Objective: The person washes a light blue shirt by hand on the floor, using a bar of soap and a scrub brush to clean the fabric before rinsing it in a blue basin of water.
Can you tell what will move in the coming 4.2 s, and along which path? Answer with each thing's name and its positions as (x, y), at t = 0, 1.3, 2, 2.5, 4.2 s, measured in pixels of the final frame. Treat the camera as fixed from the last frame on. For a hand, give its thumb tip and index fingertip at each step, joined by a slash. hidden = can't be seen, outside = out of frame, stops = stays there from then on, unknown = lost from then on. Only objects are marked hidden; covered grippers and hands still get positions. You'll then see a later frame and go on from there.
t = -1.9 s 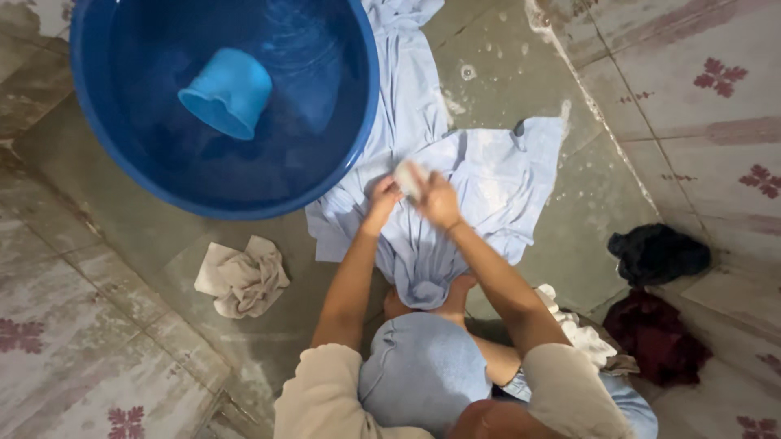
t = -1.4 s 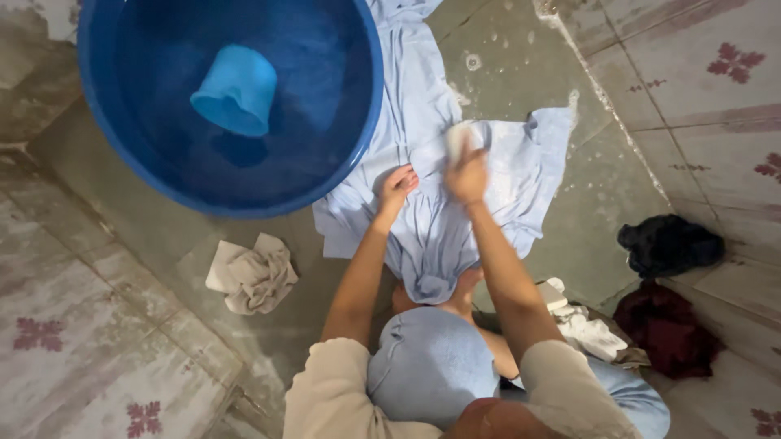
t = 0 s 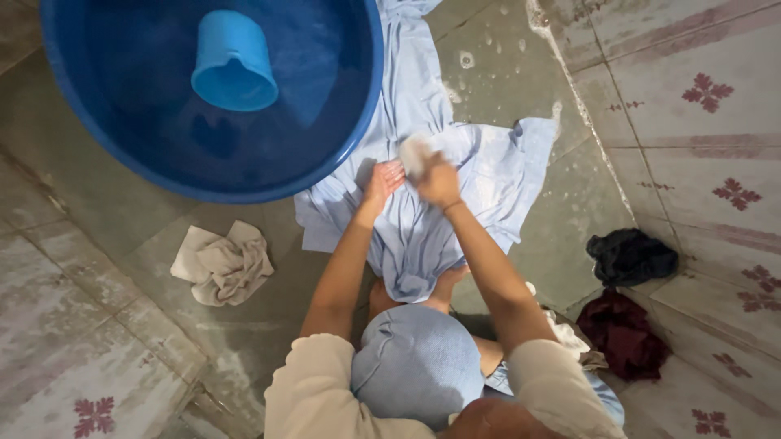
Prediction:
white scrub brush: (416, 159) (492, 176) (400, 168) (397, 167) (515, 190)
left hand: (382, 155)/(402, 156) (442, 201)/(445, 186) (378, 216)/(379, 199) (382, 215)/(381, 208) (447, 106)/(440, 85)
right hand: (419, 175)/(424, 141) (477, 186)/(505, 164) (395, 187)/(401, 157) (396, 180)/(403, 148) (499, 199)/(534, 188)

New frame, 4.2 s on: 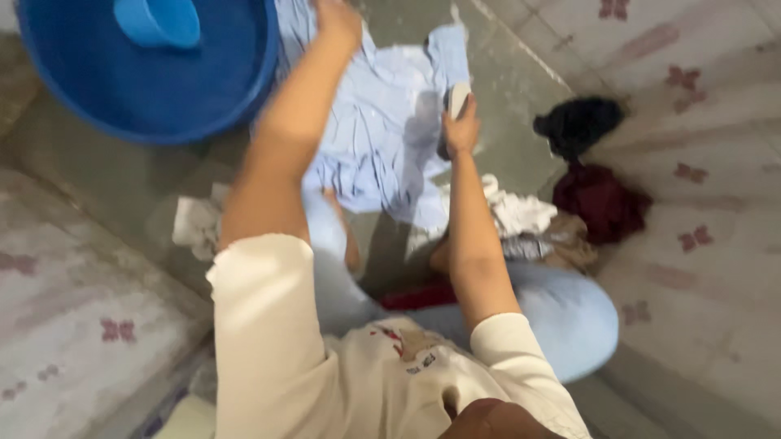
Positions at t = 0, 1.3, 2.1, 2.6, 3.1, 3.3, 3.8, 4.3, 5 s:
light blue shirt: (372, 116) (342, 103) (348, 110) (346, 112) (350, 107) (339, 113) (354, 103) (352, 105) (359, 115)
white scrub brush: (458, 102) (431, 13) (411, 156) (386, 153) (362, 172) (347, 34) (369, 49) stops
white bar of soap: hidden (435, 119) (435, 119) (435, 119) (435, 119) (440, 127) (451, 144) (458, 164) (478, 177)
left hand: (368, 44)/(359, 30) (412, 237)/(428, 220) (415, 219)/(404, 225) (417, 228)/(405, 232) (411, 223)/(402, 227) (408, 227)/(399, 230) (420, 209)/(414, 214) (405, 201)/(400, 201) (401, 196)/(400, 197)
right hand: (443, 114)/(472, 94) (422, 38)/(430, 8) (421, 90)/(433, 87) (391, 143)/(373, 127) (363, 156)/(355, 147) (345, 65)/(347, 41) (444, 154)/(470, 128) (442, 169)/(468, 137) (476, 179)/(481, 173)

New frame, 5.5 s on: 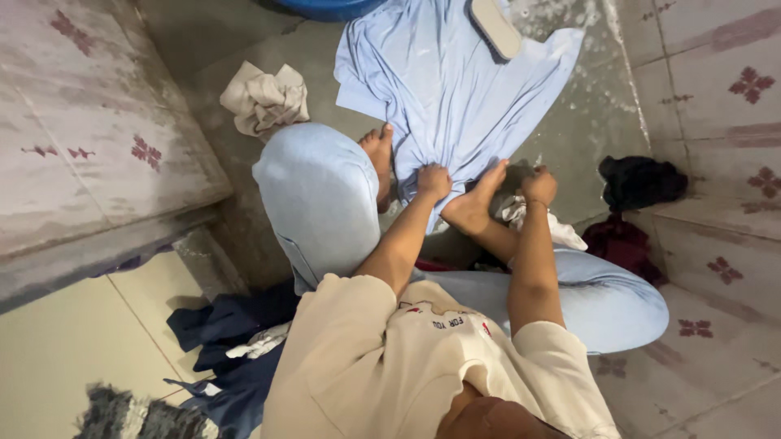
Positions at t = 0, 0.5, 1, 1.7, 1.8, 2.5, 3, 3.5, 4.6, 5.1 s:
light blue shirt: (442, 88) (443, 91) (444, 87) (440, 60) (440, 60) (431, 73) (424, 83) (423, 81) (445, 58) (449, 62)
white scrub brush: (494, 27) (494, 27) (494, 27) (494, 27) (494, 27) (476, 7) outside outside (459, 74) (407, 50)
white bar of soap: (532, 174) (537, 188) (535, 194) (541, 178) stops
left hand: (452, 174)/(447, 174) (451, 182)/(446, 180) (449, 185)/(445, 179) outside outside (453, 168)/(450, 161) (446, 205)/(446, 196) (445, 201)/(444, 191) (455, 186)/(452, 182) (451, 186)/(444, 184)
right hand: (524, 171)/(535, 165) (523, 186)/(538, 188) (522, 194)/(540, 187) (480, 78)/(476, 63) (469, 73)/(467, 66) (469, 29)/outside (466, 25)/(483, 10) (449, 3)/outside (452, 93)/(459, 79) (411, 61)/(414, 39)

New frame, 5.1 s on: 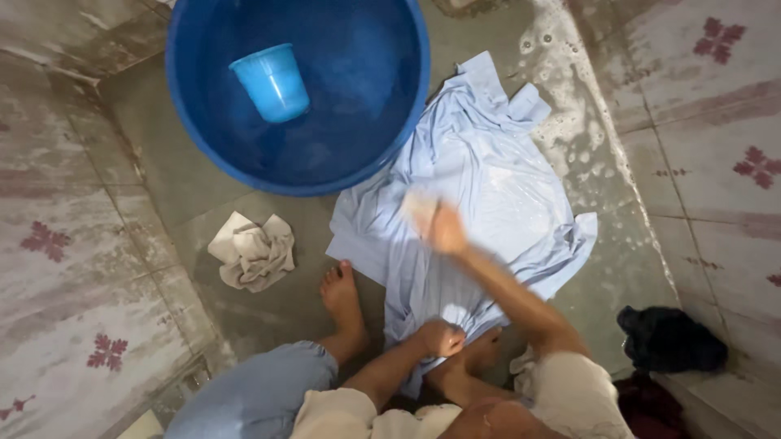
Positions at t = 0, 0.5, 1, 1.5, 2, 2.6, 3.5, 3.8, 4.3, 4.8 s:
light blue shirt: (464, 213) (462, 223) (494, 221) (497, 245) (488, 241) (479, 234) (483, 231) (479, 241) (469, 235) (457, 240)
white scrub brush: (421, 211) (493, 132) (475, 240) (447, 295) (450, 298) (556, 240) (568, 229) (580, 244) (500, 231) (590, 256)
left hand: (463, 346)/(455, 343) (455, 231)/(444, 211) (447, 295)/(444, 294) (450, 346)/(441, 339) (451, 340)/(443, 336) (453, 176)/(454, 155) (504, 137)/(488, 135) (497, 177)/(493, 167) (474, 223)/(471, 217) (527, 222)/(532, 214)
right hand: (424, 219)/(428, 199) (479, 143)/(500, 121) (473, 259)/(473, 251) (456, 255)/(464, 233) (460, 261)/(459, 239) (539, 229)/(574, 227) (548, 225)/(586, 224) (566, 231)/(592, 232) (484, 236)/(517, 222) (569, 249)/(612, 252)

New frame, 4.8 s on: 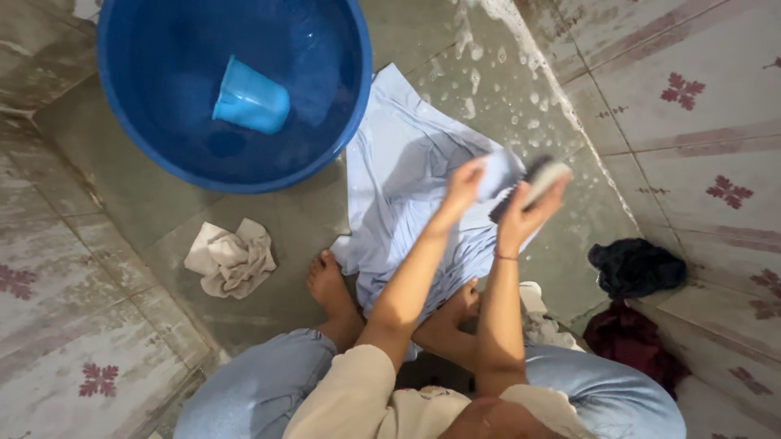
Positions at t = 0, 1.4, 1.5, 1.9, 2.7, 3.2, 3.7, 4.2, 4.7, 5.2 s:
light blue shirt: (421, 201) (435, 196) (436, 196) (432, 197) (439, 198) (438, 196) (435, 196) (440, 187) (431, 192) (423, 211)
white scrub brush: (537, 187) (436, 175) (438, 173) (459, 153) (433, 183) (445, 171) (470, 149) (425, 193) (482, 160) (514, 216)
left hand: (482, 169)/(485, 160) (412, 183)/(419, 184) (410, 182)/(418, 184) (407, 181)/(413, 183) (410, 182)/(417, 186) (415, 187)/(419, 182) (409, 182)/(416, 184) (408, 182)/(416, 181) (413, 171)/(414, 171) (501, 133)/(498, 124)
right hand: (517, 184)/(557, 178) (450, 161)/(467, 140) (443, 167)/(460, 149) (444, 167)/(461, 142) (442, 173)/(456, 152) (455, 162)/(471, 139) (456, 163)/(470, 137) (437, 185)/(444, 156) (468, 164)/(491, 144) (479, 161)/(486, 155)

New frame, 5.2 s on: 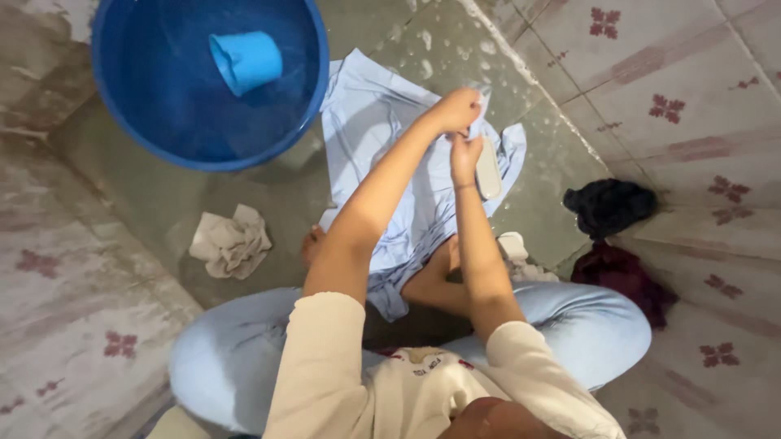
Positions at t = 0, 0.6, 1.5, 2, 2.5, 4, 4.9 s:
light blue shirt: (409, 177) (435, 175) (409, 170) (420, 157) (424, 164) (406, 147) (414, 149)
white scrub brush: (487, 168) (487, 168) (478, 154) (396, 204) (416, 160) (498, 132) hidden
left hand: (470, 94)/(467, 88) (426, 228)/(413, 214) (367, 194)/(366, 191) (390, 217)/(386, 222) (392, 231)/(388, 232) (396, 198)/(387, 213) (398, 222)/(392, 221)
right hand: (453, 124)/(461, 119) (624, 80)/(600, 62) (466, 160)/(485, 141) (394, 205)/(392, 192) (419, 160)/(421, 154) (462, 112)/(477, 98) outside

